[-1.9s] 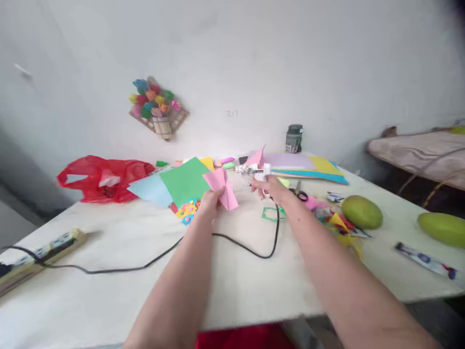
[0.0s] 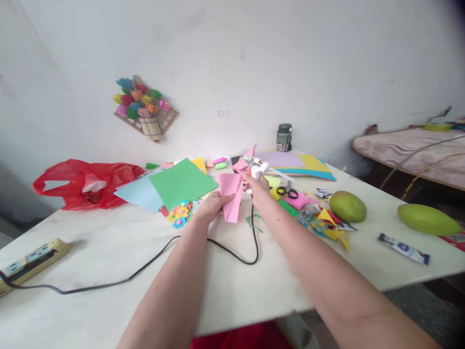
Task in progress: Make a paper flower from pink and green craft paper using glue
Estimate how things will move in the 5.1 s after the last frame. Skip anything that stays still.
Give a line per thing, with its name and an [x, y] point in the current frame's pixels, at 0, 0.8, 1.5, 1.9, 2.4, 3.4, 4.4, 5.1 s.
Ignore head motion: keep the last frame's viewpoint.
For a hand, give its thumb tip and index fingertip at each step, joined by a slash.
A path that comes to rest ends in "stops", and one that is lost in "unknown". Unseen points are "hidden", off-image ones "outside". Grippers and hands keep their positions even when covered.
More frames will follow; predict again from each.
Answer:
folded pink paper: [231, 195] [232, 194] [226, 192] [220, 189] stops
left hand: [236, 195]/[236, 197] [233, 194]/[230, 199] [229, 192]/[225, 198] [222, 188]/[219, 193] stops
right hand: [242, 173]/[249, 175] [236, 182]/[244, 179] [249, 174]/[256, 171] [247, 172]/[248, 178] [244, 176]/[247, 183] [243, 180]/[249, 188] [245, 177]/[252, 185] [243, 180]/[250, 187]

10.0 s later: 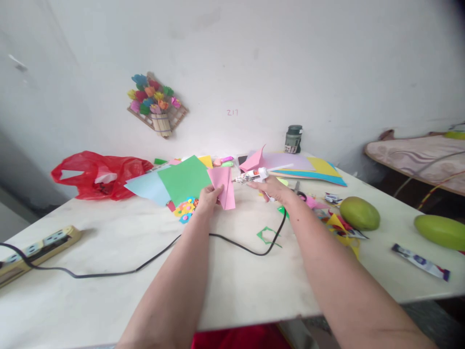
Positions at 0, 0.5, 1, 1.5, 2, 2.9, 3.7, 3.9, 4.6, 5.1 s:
left hand: [225, 186]/[224, 189] [225, 186]/[224, 190] [227, 187]/[226, 191] [228, 187]/[228, 188] [225, 185]/[225, 184] [221, 183]/[220, 180] [220, 183]/[219, 182] [224, 184]/[223, 182] [221, 183]/[221, 180] [219, 182]/[217, 180]
right hand: [248, 184]/[256, 190] [249, 183]/[256, 188] [249, 181]/[259, 188] [253, 176]/[261, 187] [252, 173]/[256, 184] [248, 177]/[252, 188] [254, 174]/[257, 187] [253, 174]/[255, 185] [249, 178]/[252, 189] [247, 182]/[250, 192]

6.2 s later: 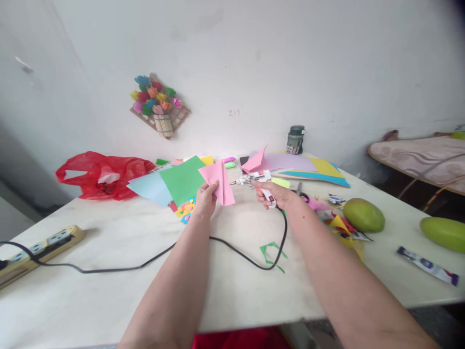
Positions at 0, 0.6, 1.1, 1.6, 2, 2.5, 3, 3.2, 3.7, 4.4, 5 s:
folded pink paper: [219, 182] [218, 181] [217, 178] [229, 182] [237, 184] [238, 184] [239, 183] [238, 183] [238, 181] [237, 182] [241, 186]
white hot glue gun: [257, 180] [260, 173] [246, 183] [245, 191] hidden hidden hidden hidden [253, 195] stops
left hand: [219, 182]/[218, 181] [218, 180]/[216, 181] [217, 179]/[217, 179] [229, 183]/[230, 183] [238, 185]/[241, 185] [240, 184]/[242, 185] [242, 184]/[244, 185] [242, 184]/[244, 185] [244, 182]/[245, 184] [244, 183]/[246, 185] [245, 187]/[247, 189]
right hand: [254, 182]/[260, 194] [253, 179]/[258, 186] [251, 193]/[247, 181] [244, 187]/[243, 188] [241, 180]/[236, 184] [248, 173]/[235, 183] [251, 171]/[236, 178] [250, 170]/[239, 179] [248, 170]/[246, 180] [247, 172]/[245, 179] [251, 170]/[250, 176]

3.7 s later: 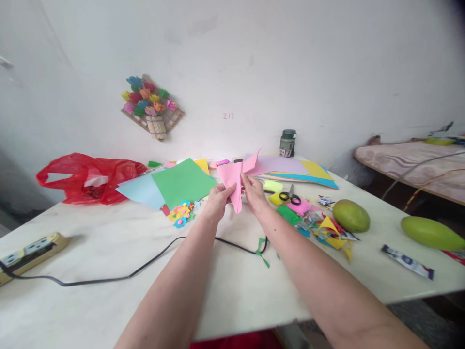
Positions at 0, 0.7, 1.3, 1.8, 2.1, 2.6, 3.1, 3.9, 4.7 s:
folded pink paper: [232, 184] [232, 184] [235, 189] [234, 190] [234, 191] [233, 191] [232, 190] [229, 194] [230, 196]
left hand: [238, 185]/[239, 187] [238, 186]/[240, 188] [239, 190]/[241, 192] [240, 191]/[242, 192] [239, 191]/[242, 193] [237, 191]/[239, 193] [238, 191]/[241, 191] [236, 195]/[239, 196] [237, 199]/[239, 197]
right hand: [242, 173]/[240, 183] [241, 175]/[239, 181] [245, 173]/[244, 179] [243, 175]/[246, 180] [241, 176]/[245, 180] [239, 182]/[242, 186] [236, 184]/[244, 190] [232, 189]/[242, 194] [235, 185]/[244, 191]

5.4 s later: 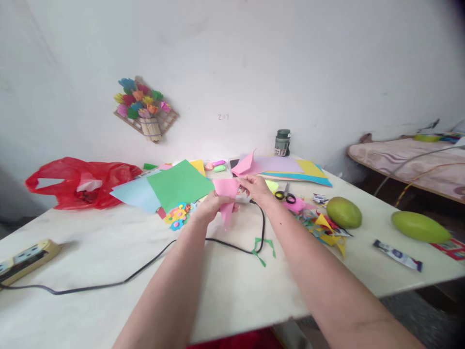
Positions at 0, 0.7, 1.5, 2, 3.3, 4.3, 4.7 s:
folded pink paper: [226, 197] [225, 195] [225, 193] [227, 195] [227, 198] [219, 190] [205, 191]
left hand: [235, 200]/[235, 199] [232, 198]/[233, 199] [232, 195]/[233, 193] [235, 194]/[235, 192] [235, 194]/[235, 192] [223, 187]/[220, 186] [208, 186]/[206, 186]
right hand: [237, 179]/[241, 186] [248, 171]/[247, 180] [233, 184]/[235, 187] [231, 187]/[241, 191] [234, 185]/[240, 190] [235, 180]/[234, 188] [222, 200]/[221, 194]

